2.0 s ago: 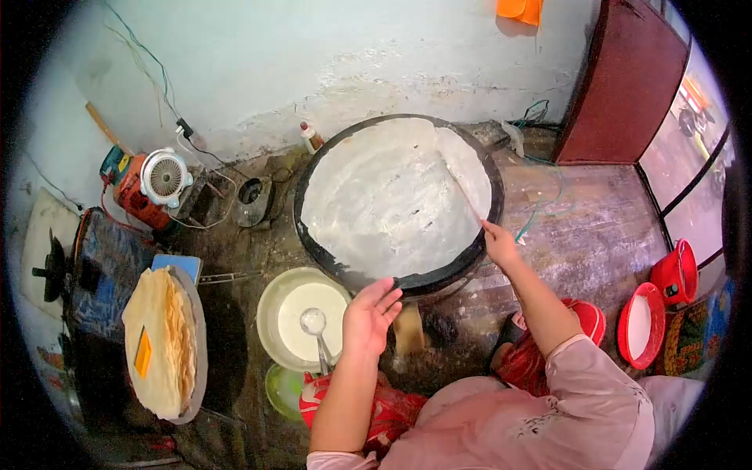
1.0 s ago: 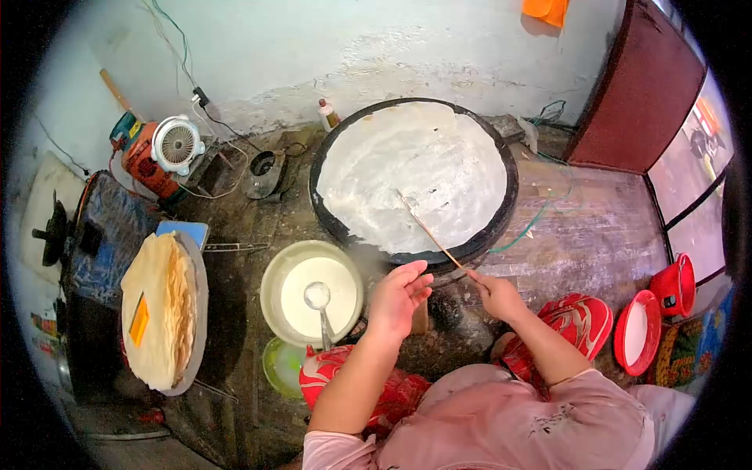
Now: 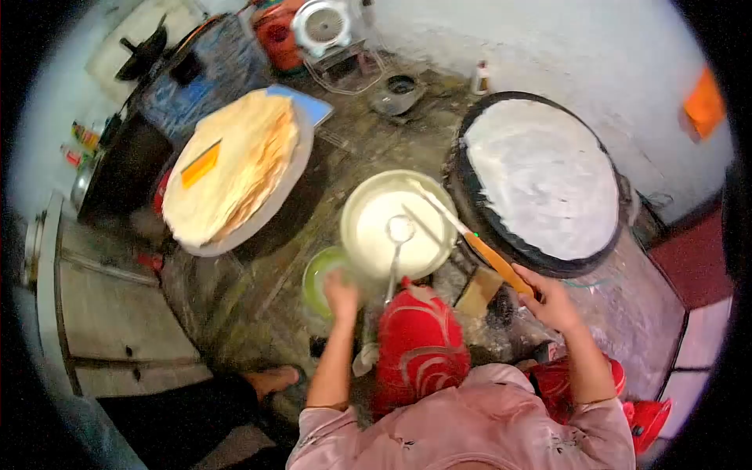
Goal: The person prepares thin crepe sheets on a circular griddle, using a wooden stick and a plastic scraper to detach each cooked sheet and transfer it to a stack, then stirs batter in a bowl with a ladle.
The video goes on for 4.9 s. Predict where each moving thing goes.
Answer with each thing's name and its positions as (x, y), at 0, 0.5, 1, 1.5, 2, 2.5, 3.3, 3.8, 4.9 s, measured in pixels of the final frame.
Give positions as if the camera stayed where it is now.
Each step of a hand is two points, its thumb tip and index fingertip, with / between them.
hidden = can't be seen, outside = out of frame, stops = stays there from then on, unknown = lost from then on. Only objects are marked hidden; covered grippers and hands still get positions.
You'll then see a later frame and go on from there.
long wooden stick: (472, 240) (372, 271) (370, 277) (371, 253) (361, 279) (393, 236) (417, 233) stops
green plastic brush: hidden (337, 292) (339, 299) (336, 298) (352, 295) (346, 297) (348, 309) stops
left hand: (351, 277)/(342, 269) (342, 318)/(344, 323) (345, 320)/(345, 325) (336, 321)/(337, 323) (352, 343)/(352, 341) (337, 320)/(332, 312) (360, 330)/(344, 311) (419, 395)/(382, 380) (439, 399)/(413, 383)
right hand: (524, 297)/(518, 265) (399, 270)/(398, 269) (396, 277)/(390, 273) (403, 260)/(392, 256) (391, 279)/(381, 279) (438, 261)/(427, 250) (460, 319)/(454, 316) (441, 359)/(440, 356) (432, 359)/(438, 356)

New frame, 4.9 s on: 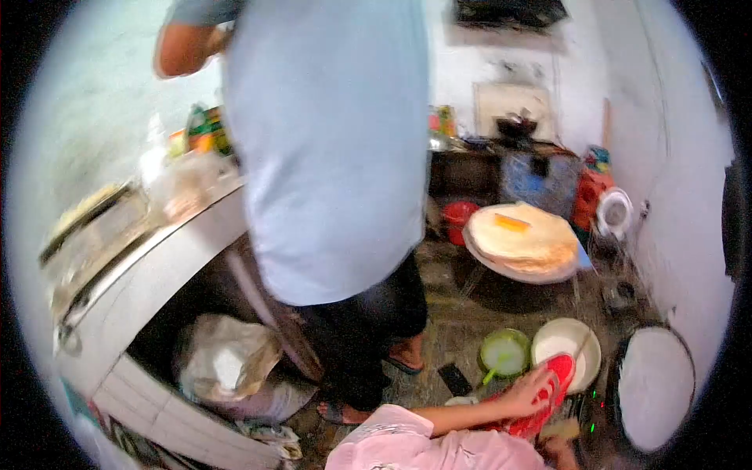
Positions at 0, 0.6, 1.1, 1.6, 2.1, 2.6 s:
left hand: (543, 400)/(552, 370) (575, 367)/(578, 338) (577, 353)/(577, 334) (540, 289)/(537, 279) (534, 234)/(528, 228) (527, 226)/(520, 222)
right hand: (528, 411)/(528, 416) (545, 441)/(542, 449) (542, 438)/(542, 443) (532, 461)/(530, 463) (531, 457)/(532, 461) (536, 445)/(536, 450)

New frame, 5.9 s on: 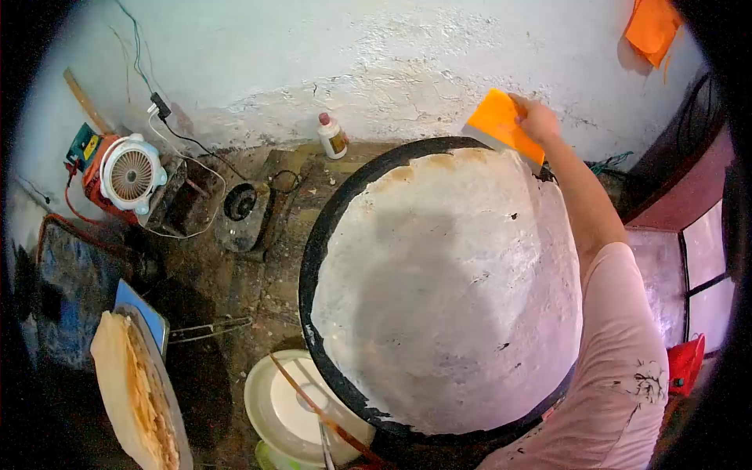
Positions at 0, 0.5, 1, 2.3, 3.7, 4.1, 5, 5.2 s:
orange plastic scraper: hidden hidden hidden outside outside (268, 332) outside outside
thin crepe sheet: (447, 291) (447, 291) (447, 291) (447, 291) (447, 291) (447, 291) (469, 295) (467, 289)

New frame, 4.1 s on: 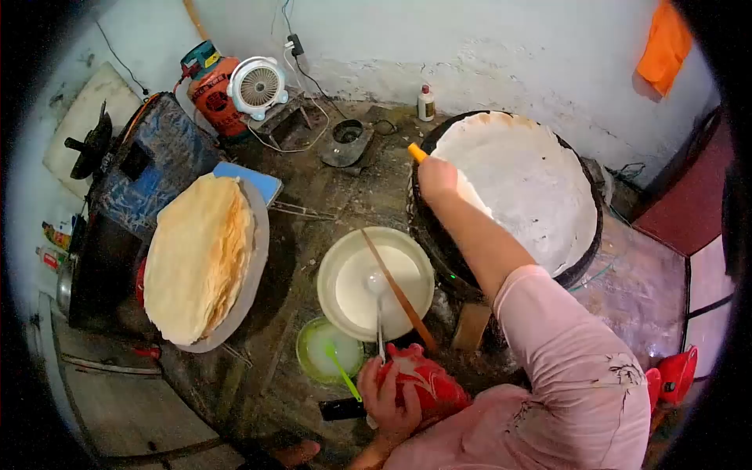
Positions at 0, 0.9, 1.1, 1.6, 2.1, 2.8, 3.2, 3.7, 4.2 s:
orange plastic scraper: (418, 154) (543, 302) (531, 297) (482, 242) (503, 289) (531, 324) (538, 324) (549, 313) (572, 296)
thin crepe sheet: (517, 190) (526, 194) (526, 189) (534, 165) (548, 180) (554, 180) (580, 164) (523, 213) (505, 205)
left hand: (408, 383)/(395, 364) (482, 254)/(495, 245) (485, 237)/(486, 236) (500, 166)/(495, 165) (507, 230)/(512, 220) (529, 227)/(532, 225) (547, 196)/(556, 188) (458, 266)/(435, 246) (433, 152)/(434, 141)
right hand: (427, 169)/(429, 172) (563, 321)/(559, 307) (552, 313)/(546, 301) (491, 256)/(484, 246) (529, 302)/(520, 287) (548, 343)/(546, 324) (553, 343)/(552, 324) (564, 335)/(561, 314) (584, 244)/(588, 220)

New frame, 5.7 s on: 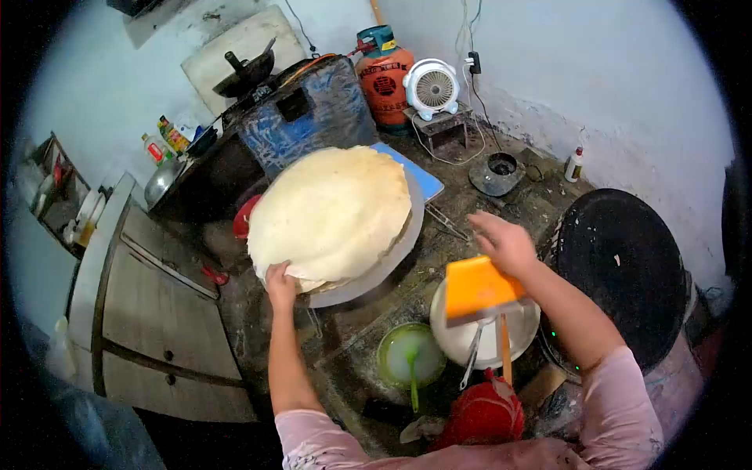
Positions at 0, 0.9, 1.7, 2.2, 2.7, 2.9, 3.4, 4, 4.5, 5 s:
long wooden stick: (505, 341) (505, 341) (505, 341) (505, 341) (505, 341) (505, 341) (501, 321) (536, 308) (616, 286) (612, 287)
orange plastic scraper: (482, 288) (565, 357) (562, 368) (556, 365) (476, 271) (363, 229) (335, 243) stops
left hand: (286, 279)/(288, 264) (339, 245)/(330, 243) (357, 215)/(354, 210) (387, 250)/(371, 230) (455, 307)/(460, 306) (356, 256)/(360, 252) (345, 289)/(351, 283) (393, 290)/(390, 281) (461, 392)/(464, 388) (458, 411)/(461, 405)
right hand: (483, 238)/(476, 217) (573, 334)/(562, 338) (569, 343)/(558, 345) (570, 338)/(553, 346) (504, 295)/(494, 284) (499, 317)/(497, 310) (501, 363)/(516, 353) (565, 363)/(568, 346) (622, 352)/(627, 330) (617, 343)/(620, 319)

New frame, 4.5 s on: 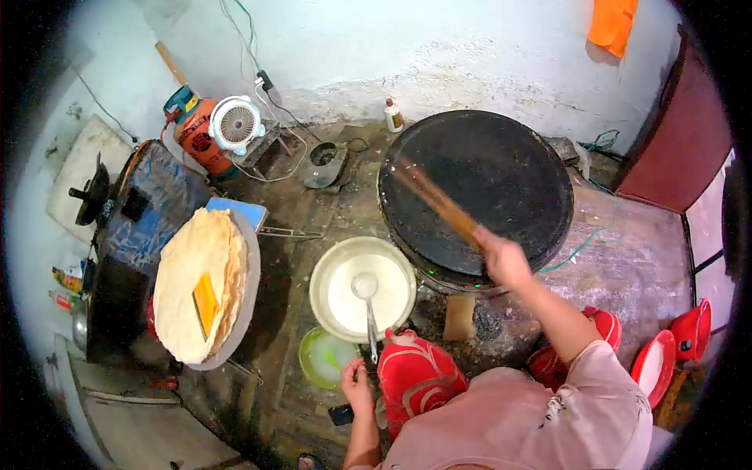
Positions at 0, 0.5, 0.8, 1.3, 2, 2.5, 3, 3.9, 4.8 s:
long wooden stick: (442, 204) (443, 207) (483, 197) (366, 321) (352, 342) (398, 309) (453, 306) (452, 295) (453, 304)
green plastic brush: (334, 362) (334, 362) (334, 362) (333, 370) (342, 371) (348, 377) (348, 377) (348, 377) hidden
left hand: (361, 367)/(362, 362) (370, 383)/(370, 377) (371, 382)/(372, 377) (360, 380)/(343, 376) (363, 385)/(361, 386) (367, 337)/(373, 337) (359, 317)/(370, 320) (364, 329)/(362, 331) (358, 336)/(359, 339)
right hand: (492, 254)/(481, 234) (484, 248)/(472, 227) (510, 255)/(501, 231) (418, 323)/(399, 312) (378, 333)/(368, 331) (452, 328)/(448, 314) (491, 338)/(490, 327) (498, 331)/(498, 319) (491, 337)/(491, 327)

